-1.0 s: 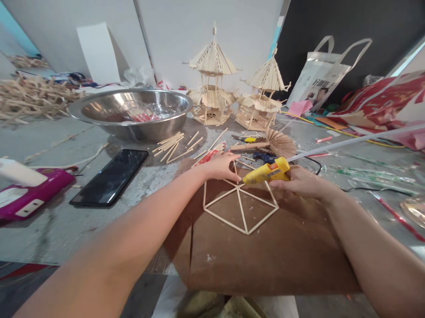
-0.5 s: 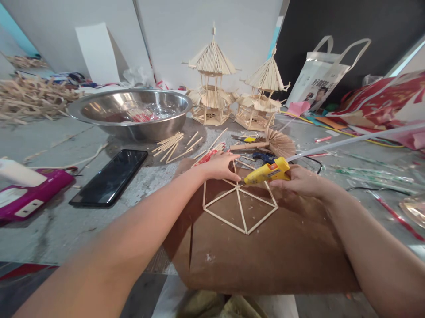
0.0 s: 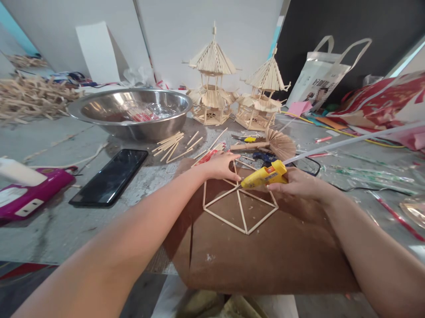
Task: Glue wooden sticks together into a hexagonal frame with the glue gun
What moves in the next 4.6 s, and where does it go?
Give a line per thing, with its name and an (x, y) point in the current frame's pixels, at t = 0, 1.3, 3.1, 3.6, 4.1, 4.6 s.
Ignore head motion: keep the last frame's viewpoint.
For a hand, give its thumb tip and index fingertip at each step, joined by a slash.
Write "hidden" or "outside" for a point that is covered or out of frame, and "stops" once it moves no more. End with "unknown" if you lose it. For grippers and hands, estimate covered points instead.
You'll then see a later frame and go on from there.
yellow hot glue gun: (267, 175) (269, 171) (296, 155) (305, 162) stops
right hand: (267, 187)/(264, 185) (270, 184)/(268, 184) (299, 148)/(298, 156) (271, 184)/(272, 187) (271, 180)/(270, 183) (281, 203)/(272, 191)

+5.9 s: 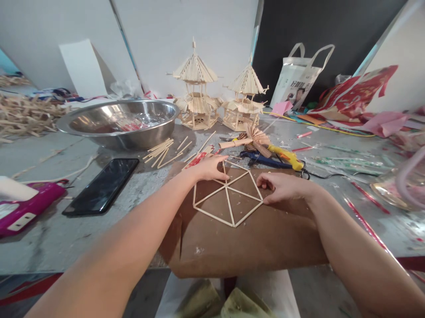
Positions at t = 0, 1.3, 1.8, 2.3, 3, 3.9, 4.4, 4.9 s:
yellow hot glue gun: (286, 156) (286, 156) (286, 156) (286, 156) (286, 156) (286, 156) (282, 152) (280, 148)
left hand: (228, 179)/(227, 157) (200, 173)/(198, 176) (199, 178)/(198, 166) (202, 173)/(204, 165) (215, 175)/(215, 168) (224, 183)/(230, 181) (242, 183)/(244, 177) (257, 191)/(254, 182)
right hand: (266, 202)/(259, 189) (254, 180)/(257, 186) (252, 179)/(262, 188) (252, 182)/(260, 187) (251, 178)/(255, 182) (251, 178)/(254, 183) (286, 154)/(286, 154) unknown

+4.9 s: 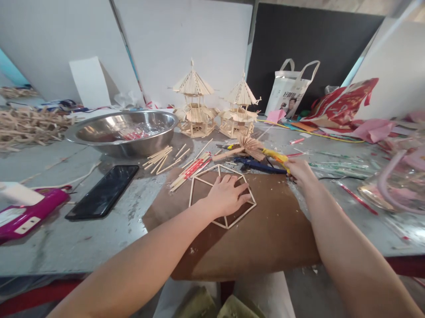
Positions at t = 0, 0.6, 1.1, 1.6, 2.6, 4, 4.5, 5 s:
yellow hot glue gun: (272, 155) (269, 150) (272, 156) (267, 166) (266, 167) (285, 152) (272, 158) (269, 159)
left hand: (250, 195)/(248, 186) (250, 198)/(247, 186) (250, 199)/(247, 187) (249, 199)/(246, 186) (248, 199)/(244, 186) (240, 185)/(239, 178) (225, 172)/(225, 170) (213, 165)/(214, 166)

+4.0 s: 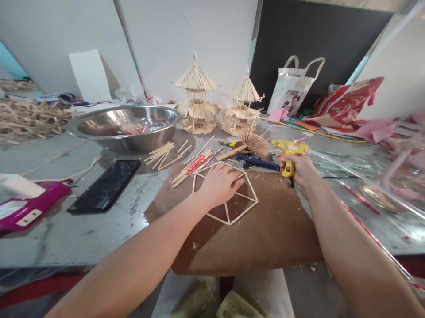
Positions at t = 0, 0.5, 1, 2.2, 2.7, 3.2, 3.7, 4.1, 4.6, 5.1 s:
yellow hot glue gun: (290, 148) (276, 154) (273, 156) (266, 158) stops
left hand: (243, 181)/(241, 175) (227, 169)/(227, 166) (215, 161)/(216, 163) (209, 155)/(213, 152) (202, 158)/(210, 161) (204, 152)/(214, 152) (215, 160)/(223, 166) (204, 159)/(210, 163) (204, 157)/(211, 159) (220, 163)/(221, 165)
right hand: (281, 155)/(280, 158) (276, 158)/(277, 160) (273, 162)/(276, 164) (282, 158)/(278, 151) (279, 162)/(272, 163) (255, 169)/(251, 162) (235, 185)/(234, 190) (266, 158)/(262, 159) (280, 153)/(276, 151) (276, 154)/(272, 152)

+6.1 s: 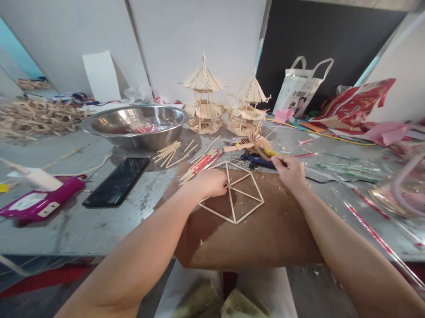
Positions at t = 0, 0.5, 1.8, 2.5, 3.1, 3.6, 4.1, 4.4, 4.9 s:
left hand: (222, 189)/(221, 190) (222, 187)/(221, 190) (221, 185)/(221, 188) (221, 184)/(221, 186) (236, 214)/(226, 215) (227, 240)/(229, 234) (227, 241)/(229, 235) (228, 242)/(231, 234) (228, 240)/(236, 228)
right hand: (274, 159)/(270, 163) (271, 160)/(268, 163) (261, 178)/(257, 177) (261, 180)/(256, 178) (240, 208)/(237, 207) (241, 221)/(238, 221) (241, 222)/(245, 225) (242, 223)/(243, 225) (242, 221)/(239, 220)

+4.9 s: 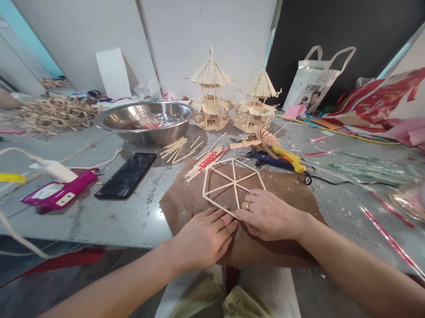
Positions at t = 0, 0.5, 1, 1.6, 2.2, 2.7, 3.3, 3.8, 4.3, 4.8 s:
hexagonal wooden stick frame: (235, 182) (235, 182) (235, 183) (235, 181) (234, 178) (239, 171) (248, 156) (248, 157) (234, 142) (220, 137)
left hand: (231, 238)/(240, 226) (233, 238)/(243, 222) (237, 241)/(243, 218) (239, 243)/(242, 213) (237, 239)/(239, 211) (228, 204)/(228, 195) (222, 162)/(213, 154) (234, 158)/(234, 159) (217, 118)/(219, 132) (195, 118)/(204, 131)
right hand: (246, 219)/(243, 219) (247, 220)/(236, 217) (254, 212)/(242, 207) (272, 197)/(266, 196) (260, 189)/(251, 186) (267, 171)/(261, 170) (275, 159)/(271, 161) (275, 159)/(272, 157) (280, 155)/(280, 143) unknown

